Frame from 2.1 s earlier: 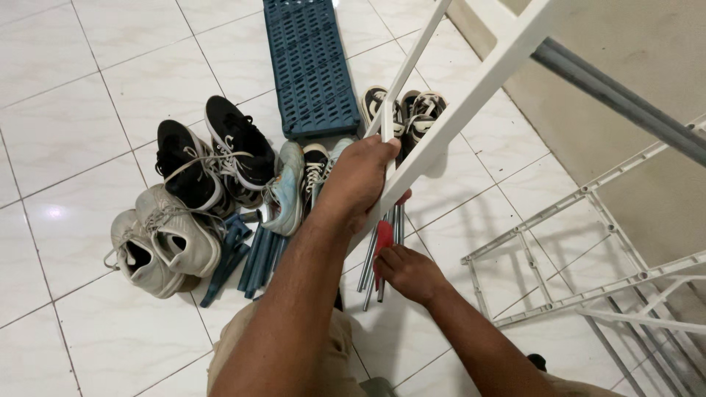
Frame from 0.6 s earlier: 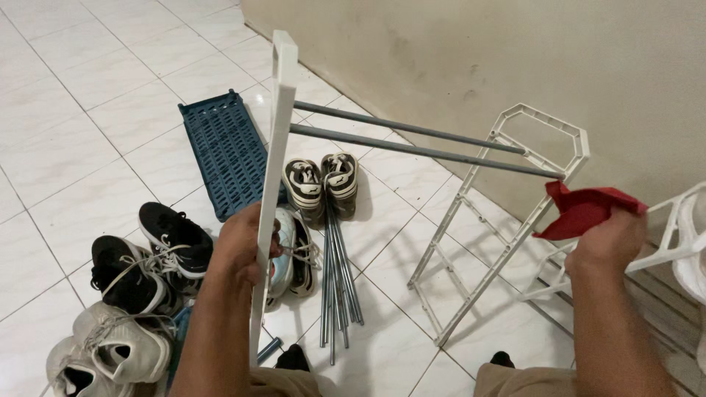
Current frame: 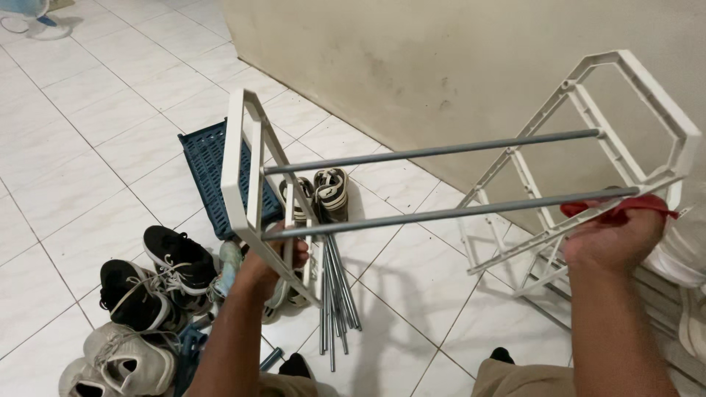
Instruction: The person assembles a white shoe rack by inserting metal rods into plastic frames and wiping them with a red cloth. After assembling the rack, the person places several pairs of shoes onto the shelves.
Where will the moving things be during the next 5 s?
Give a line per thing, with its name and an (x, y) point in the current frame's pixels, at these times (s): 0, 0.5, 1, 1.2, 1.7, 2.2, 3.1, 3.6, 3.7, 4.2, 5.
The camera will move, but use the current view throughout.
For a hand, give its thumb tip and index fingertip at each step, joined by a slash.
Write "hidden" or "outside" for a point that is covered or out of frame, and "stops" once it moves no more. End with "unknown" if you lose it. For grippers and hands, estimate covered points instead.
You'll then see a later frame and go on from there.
red cloth: (623, 206) (618, 209) (604, 221) (598, 221) (469, 246) (432, 251) (404, 246) (401, 241) (401, 239) (405, 252) (410, 241)
white plastic side frame: (265, 198) (312, 218) (321, 205) (317, 212) (332, 201) (346, 194) (344, 186) stops
white plastic side frame: (574, 176) (572, 182) (566, 194) (557, 197) (551, 192) (565, 203) (542, 204) stops
gray metal rod: (452, 213) (472, 210) (469, 215) (462, 217) (478, 217) (494, 232) (485, 225) stops
gray metal rod: (432, 152) (456, 161) (457, 168) (444, 172) (459, 173) (477, 183) (471, 180) stops
left hand: (287, 229)/(298, 238) (308, 224)/(319, 229) (309, 194)/(321, 202) (286, 189)/(325, 196) (331, 194)/(346, 192) (336, 194)/(356, 199) (379, 228)/(375, 224) (393, 227)/(388, 223) (391, 224)/(387, 221) (388, 252)/(399, 248) (378, 216)/(385, 217)
right hand: (638, 194)/(627, 199) (625, 208)/(620, 205) (619, 214)/(606, 212) (611, 212)/(600, 210) (474, 243)/(477, 234) (429, 244)/(437, 234) (430, 234)/(416, 232) (401, 276)/(402, 231) (407, 267)/(404, 238) (420, 251)/(405, 217) (432, 220)/(439, 221)

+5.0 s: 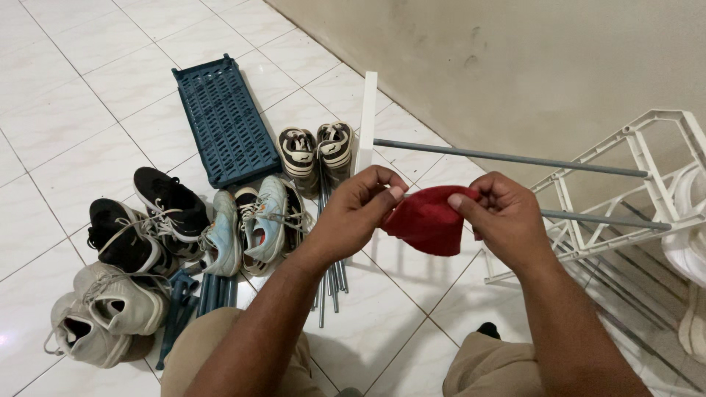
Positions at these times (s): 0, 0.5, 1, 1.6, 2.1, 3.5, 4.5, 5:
red cloth: (430, 219) (442, 215) (432, 219) (412, 200) (390, 207) hidden (414, 266) (416, 269)
white plastic side frame: (365, 152) (365, 152) (365, 152) (365, 152) (372, 155) (368, 160) stops
white plastic side frame: (602, 196) (602, 196) (602, 196) (602, 196) (598, 200) (579, 199) (586, 202) (580, 201)
gray metal rod: (516, 211) (516, 211) (516, 211) (521, 211) (521, 213) (519, 223) (527, 230) (522, 228)
gray metal rod: (510, 158) (510, 158) (510, 158) (510, 158) (517, 161) (515, 168) (525, 173) (520, 172)
left hand: (399, 189)/(407, 190) (423, 234)/(405, 187) (402, 209)/(396, 202) (396, 191)/(395, 181) (357, 155)/(364, 154) (376, 172)/(379, 160) (384, 179)/(383, 164) (381, 176)/(378, 164)
right hand: (457, 198)/(464, 200) (458, 193)/(465, 199) (458, 188)/(470, 201) (419, 209)/(420, 188) (397, 209)/(396, 193) (371, 223)/(386, 221) (376, 228)/(388, 228) (373, 230)/(388, 224)

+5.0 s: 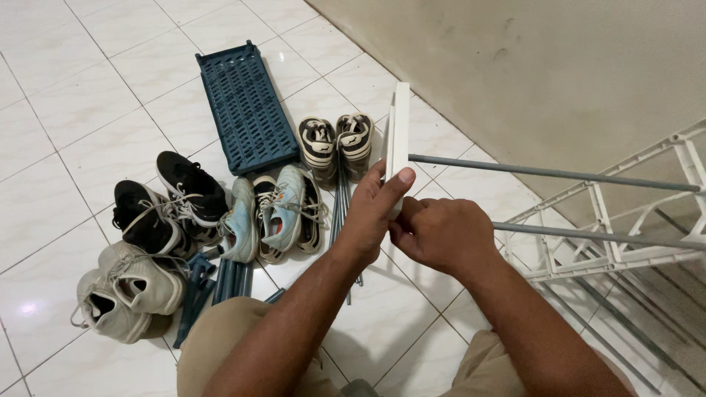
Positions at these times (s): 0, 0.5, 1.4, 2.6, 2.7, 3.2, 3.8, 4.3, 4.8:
red cloth: (437, 268) (438, 271) hidden (408, 217) (412, 217) (411, 222) (411, 223) (409, 231) (410, 235)
white plastic side frame: (623, 207) (632, 221) (635, 233) (634, 226) (632, 225) (623, 223) (621, 230) (613, 222) (606, 214)
gray metal rod: (554, 232) (560, 243) (563, 252) (564, 244) (565, 243) (560, 242) (558, 248) (551, 239) (542, 238)
gray metal rod: (554, 173) (561, 182) (564, 190) (567, 184) (566, 184) (559, 183) (559, 188) (551, 182) (547, 176)
left hand: (406, 172)/(401, 160) (406, 175)/(404, 164) (412, 173)/(410, 168) (411, 172)/(415, 170) (413, 172)/(418, 171) (415, 170)/(415, 171) (412, 173)/(419, 176) (410, 173)/(417, 177) (404, 168)/(410, 170)
right hand: (394, 227)/(409, 221) (411, 231)/(409, 227) (409, 229)/(413, 224) (407, 215)/(434, 229) (410, 215)/(433, 226) (411, 224)/(430, 229) (412, 226)/(434, 236) (411, 231)/(430, 235) (413, 239)/(423, 233)

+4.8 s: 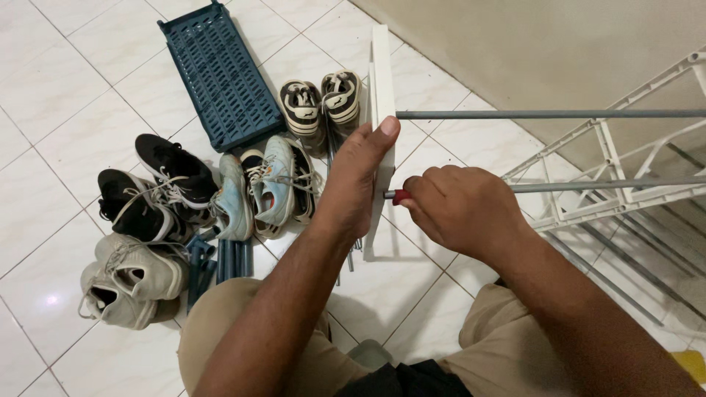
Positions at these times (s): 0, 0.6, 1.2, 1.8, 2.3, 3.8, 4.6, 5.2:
red cloth: (402, 197) (447, 192) (550, 182) (597, 159) (604, 152) (498, 97) (416, 174) (409, 186)
white plastic side frame: (382, 127) (356, 127) (345, 124) (350, 128) (347, 129) (396, 187) (474, 204) (498, 207)
white plastic side frame: (620, 152) (673, 134) (645, 97) (620, 120) (622, 120) outside (530, 40) (418, 36)
gray metal rod: (546, 187) (515, 175) (494, 148) (490, 157) (490, 158) (462, 146) (431, 208) (444, 187)
gray metal rod: (552, 115) (528, 99) (487, 79) (486, 87) (487, 88) (409, 104) (397, 188) (431, 221)
left hand: (387, 122)/(397, 125) (359, 120)/(351, 130) (321, 108)/(323, 116) (331, 116)/(330, 115) (331, 118)/(334, 118) (334, 222)/(332, 233) (406, 182)/(377, 131) (387, 168)/(360, 187)
right hand: (405, 201)/(415, 193) (449, 188)/(449, 167) (602, 168)/(585, 183) (655, 156)/(633, 152) (666, 158)/(640, 144) (526, 79)/(524, 68) (418, 178)/(423, 175) (414, 172)/(401, 163)

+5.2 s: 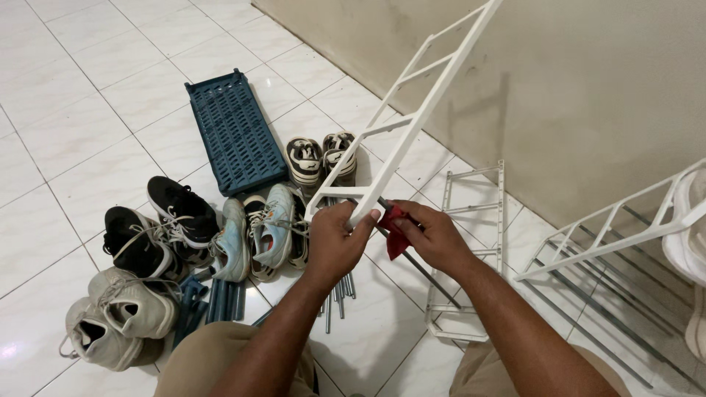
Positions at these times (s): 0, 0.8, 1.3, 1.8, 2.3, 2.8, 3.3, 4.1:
red cloth: (395, 232) (408, 244) (395, 218) (396, 209) (398, 229) (395, 221) (398, 212) (397, 230)
white plastic side frame: (469, 251) (483, 247) (492, 239) (503, 231) (497, 237) (510, 230) (516, 227) (509, 237)
white plastic side frame: (403, 116) (390, 110) (377, 105) (369, 105) (374, 107) (373, 105) (371, 102) (377, 110)
gray metal rod: (425, 234) (432, 241) (443, 241) (453, 235) (441, 240) (452, 241) (460, 235) (448, 245)
gray metal rod: (414, 262) (419, 257) (416, 246) (421, 242) (417, 245) (425, 243) (431, 241) (424, 249)
left hand: (377, 214)/(354, 230) (352, 199)/(349, 209) (346, 196)/(345, 207) (343, 195)/(344, 209) (344, 196)/(344, 210) stops
right hand: (400, 220)/(389, 212) (400, 224)/(392, 234) (400, 221)/(410, 219) (414, 218)/(401, 194) (403, 221)/(412, 234) (404, 219)/(416, 221) (403, 215)/(418, 219) (402, 225)/(414, 234)

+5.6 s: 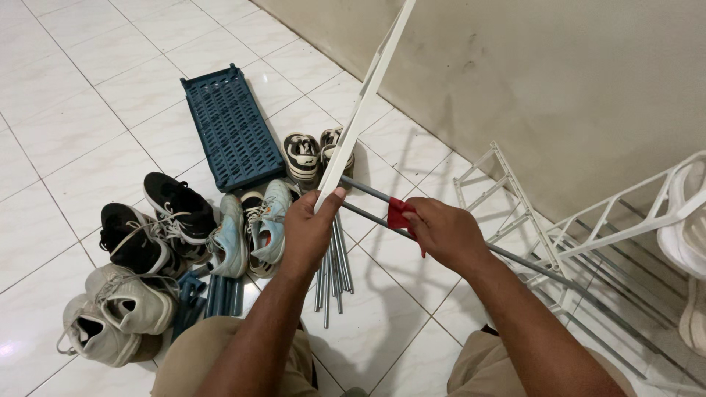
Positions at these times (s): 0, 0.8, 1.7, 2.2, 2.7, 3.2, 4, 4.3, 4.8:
red cloth: (398, 215) (404, 208) (405, 221) (415, 238) (416, 218) (439, 199) (353, 270) (341, 264) (344, 253)
white plastic side frame: (511, 229) (510, 231) (514, 229) (509, 234) (512, 229) (503, 243) (472, 226) (454, 221) (436, 204)
white plastic side frame: (366, 99) (368, 98) (365, 99) (373, 100) (357, 95) (343, 101) (333, 105) (326, 108) (327, 103)
gray metal rod: (456, 232) (456, 232) (455, 231) (447, 239) (463, 233) (458, 193) (357, 272) (347, 270) (339, 283)
gray metal rod: (425, 241) (425, 244) (427, 240) (422, 243) (425, 238) (416, 234) (405, 229) (395, 230) (389, 223)
left hand: (341, 191)/(343, 204) (340, 193)/(343, 206) (339, 192)/(340, 206) (341, 194)/(342, 210) (330, 187)/(333, 202) (319, 176)/(321, 193) (319, 172)/(325, 185) (318, 176)/(322, 186) (318, 175)/(322, 193)
right hand: (407, 214)/(407, 213) (406, 217)/(410, 207) (409, 217)/(406, 205) (408, 221)/(404, 226) (416, 220)/(419, 215) (451, 185)/(448, 185) (369, 290)/(359, 282) (357, 281)/(346, 275) (339, 278)/(342, 276)

